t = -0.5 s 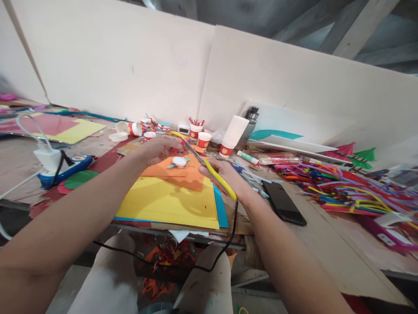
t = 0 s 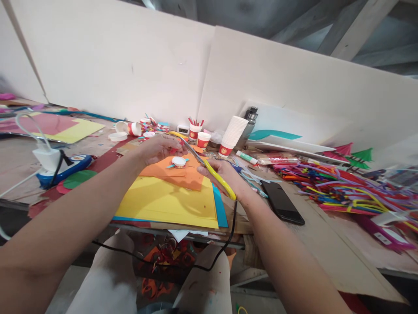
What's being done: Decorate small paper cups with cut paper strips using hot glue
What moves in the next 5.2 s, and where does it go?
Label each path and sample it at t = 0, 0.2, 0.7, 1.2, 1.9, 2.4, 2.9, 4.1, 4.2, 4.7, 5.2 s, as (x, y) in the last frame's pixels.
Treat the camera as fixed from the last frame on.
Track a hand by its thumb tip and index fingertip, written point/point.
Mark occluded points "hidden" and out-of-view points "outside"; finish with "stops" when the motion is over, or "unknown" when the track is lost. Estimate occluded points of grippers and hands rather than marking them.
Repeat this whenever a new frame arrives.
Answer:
yellow-handled scissors: (208, 166) (208, 164) (206, 178) (206, 182) stops
cut-down paper cup with teal strips: (179, 161) (179, 161) (179, 161) (179, 161) (179, 161) (178, 160) (192, 150) (193, 140) (194, 143) (197, 147) (198, 149)
left hand: (181, 147)/(184, 148) (182, 147)/(183, 148) (189, 152)/(185, 154) (200, 158)/(192, 164) (180, 147)/(176, 152) (172, 159)/(169, 162) (188, 149)/(184, 149) (194, 143)/(196, 140) (194, 146)/(198, 143) (198, 152)/(200, 149) (199, 153)/(203, 150)
right hand: (197, 168)/(205, 177) (198, 166)/(204, 175) (207, 181)/(208, 177) (196, 157)/(197, 158) (194, 164)/(195, 166) (186, 168)/(189, 172) (192, 154)/(191, 157) (200, 151)/(201, 146) (199, 152)/(202, 146) (205, 149)/(205, 150) (209, 149)/(209, 154)

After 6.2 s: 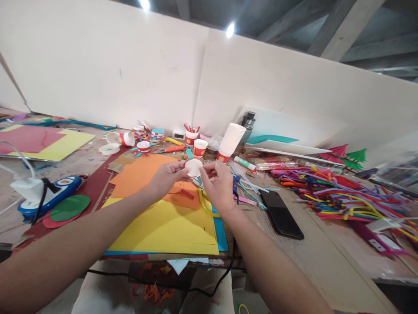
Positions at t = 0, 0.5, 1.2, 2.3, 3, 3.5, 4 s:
cut-down paper cup with teal strips: (193, 167) (193, 165) (191, 164) (193, 168) (192, 166) (181, 161) (174, 160)
left hand: (195, 169)/(196, 168) (192, 168)/(194, 167) (190, 168)/(191, 166) (191, 170)/(192, 168) (191, 168)/(191, 166) (177, 159)/(181, 159) (173, 159)/(175, 157)
right hand: (203, 168)/(204, 171) (199, 168)/(198, 167) (198, 167)/(197, 168) (203, 166)/(202, 170) (199, 167)/(198, 168) (202, 166)/(202, 168) (186, 195)/(186, 192)

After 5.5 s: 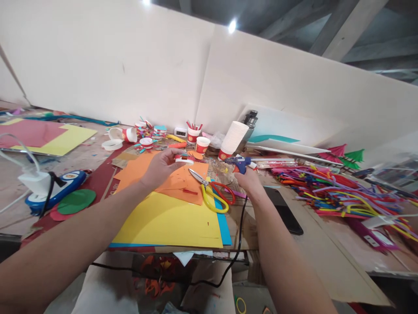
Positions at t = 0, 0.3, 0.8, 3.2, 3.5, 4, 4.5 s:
blue hot glue gun: (240, 163) (234, 153) (227, 158) hidden (224, 172) (230, 179) (230, 179)
left hand: (188, 163)/(185, 155) (185, 162)/(185, 156) (181, 158)/(183, 155) (181, 157)/(178, 150) (183, 157)/(178, 152) (183, 157)/(179, 154) (185, 160)/(180, 157)
right hand: (233, 173)/(234, 170) (227, 169)/(227, 159) (222, 172)/(218, 166) unknown

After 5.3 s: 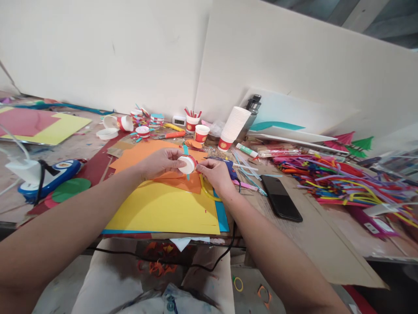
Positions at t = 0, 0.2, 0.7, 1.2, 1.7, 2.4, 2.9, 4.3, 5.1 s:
cut-down paper cup with teal strips: (186, 164) (186, 165) (186, 168) (189, 165) (189, 165) (188, 165) (191, 164) (191, 164) (186, 155)
red paper strip: (197, 163) (198, 165) (204, 156) (213, 166) (212, 171) (197, 167) (206, 156) (207, 157) hidden
left hand: (188, 164)/(189, 161) (188, 165)/(188, 163) (186, 170)/(187, 166) (187, 164)/(189, 162) (186, 163)/(189, 160) (187, 164)/(190, 159) (194, 163)/(193, 160) (195, 164)/(193, 161) (189, 156)/(190, 152)
right hand: (194, 165)/(196, 167) (198, 158)/(202, 165) (204, 158)/(201, 159) (208, 163)/(207, 165) (205, 165)/(198, 164) (202, 168)/(196, 164) (198, 165)/(202, 164) (198, 165)/(203, 153) (204, 159)/(206, 152)

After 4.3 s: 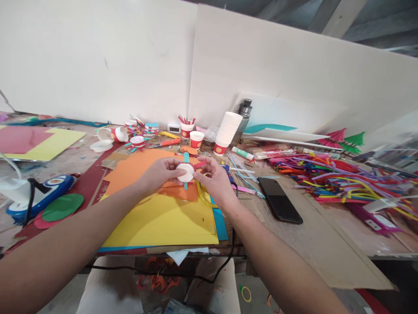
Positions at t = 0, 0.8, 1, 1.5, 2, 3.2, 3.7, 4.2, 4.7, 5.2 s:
cut-down paper cup with teal strips: (185, 172) (179, 163) (178, 161) (169, 154) (170, 156) (171, 157) (170, 158) (171, 157) (172, 157) (173, 153)
blue hot glue gun: (228, 172) (228, 172) (228, 172) (228, 172) (228, 172) (228, 172) (228, 172) (219, 170) (224, 147) (211, 153)
left hand: (189, 172)/(187, 168) (182, 164)/(184, 160) (180, 162)/(181, 157) (171, 152)/(171, 148) (174, 154)/(172, 151) (174, 156)/(173, 153) (174, 157)/(172, 154) (174, 156)/(170, 151) (170, 160)/(173, 154) (165, 158)/(170, 155)
right hand: (192, 172)/(197, 160) (197, 166)/(200, 159) (194, 167)/(193, 166) (189, 180)/(188, 179) (193, 180)/(190, 183) (188, 174)/(186, 176) (184, 181)/(182, 181) (219, 172)/(225, 175) (221, 162)/(224, 155) (207, 166)/(210, 152)

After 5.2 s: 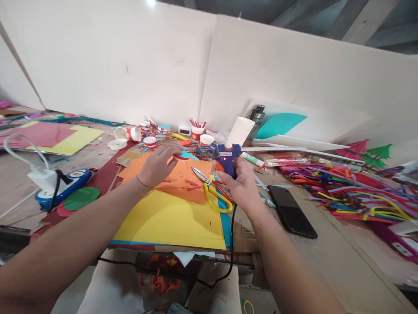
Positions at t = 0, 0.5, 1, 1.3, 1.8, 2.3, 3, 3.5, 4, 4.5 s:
cut-down paper cup with teal strips: (185, 155) (185, 154) (185, 154) (185, 155) (187, 158) (172, 145) (165, 141) (168, 144) (170, 145) (179, 154)
blue hot glue gun: (226, 157) (225, 157) (223, 157) (222, 158) (220, 163) (234, 168) (232, 176) (232, 176) (232, 176) hidden
red paper strip: (164, 179) (164, 179) (164, 179) (164, 179) (164, 179) (164, 179) (151, 185) (157, 182) (178, 172) (201, 160)
left hand: (177, 159)/(182, 156) (177, 158)/(183, 156) (177, 156)/(183, 156) (176, 156)/(184, 156) (177, 158)/(185, 160) (166, 148)/(169, 140) (160, 144)/(164, 136) (163, 148)/(169, 141) (164, 149)/(171, 142) (173, 157)/(179, 152)
right hand: (219, 170)/(221, 156) (219, 170)/(222, 156) (218, 171)/(221, 154) (219, 172)/(221, 154) (222, 175)/(221, 158) (233, 175)/(234, 176) (163, 187)/(165, 184) (176, 179)/(174, 182) (171, 190)/(170, 194) (208, 159)/(203, 155)

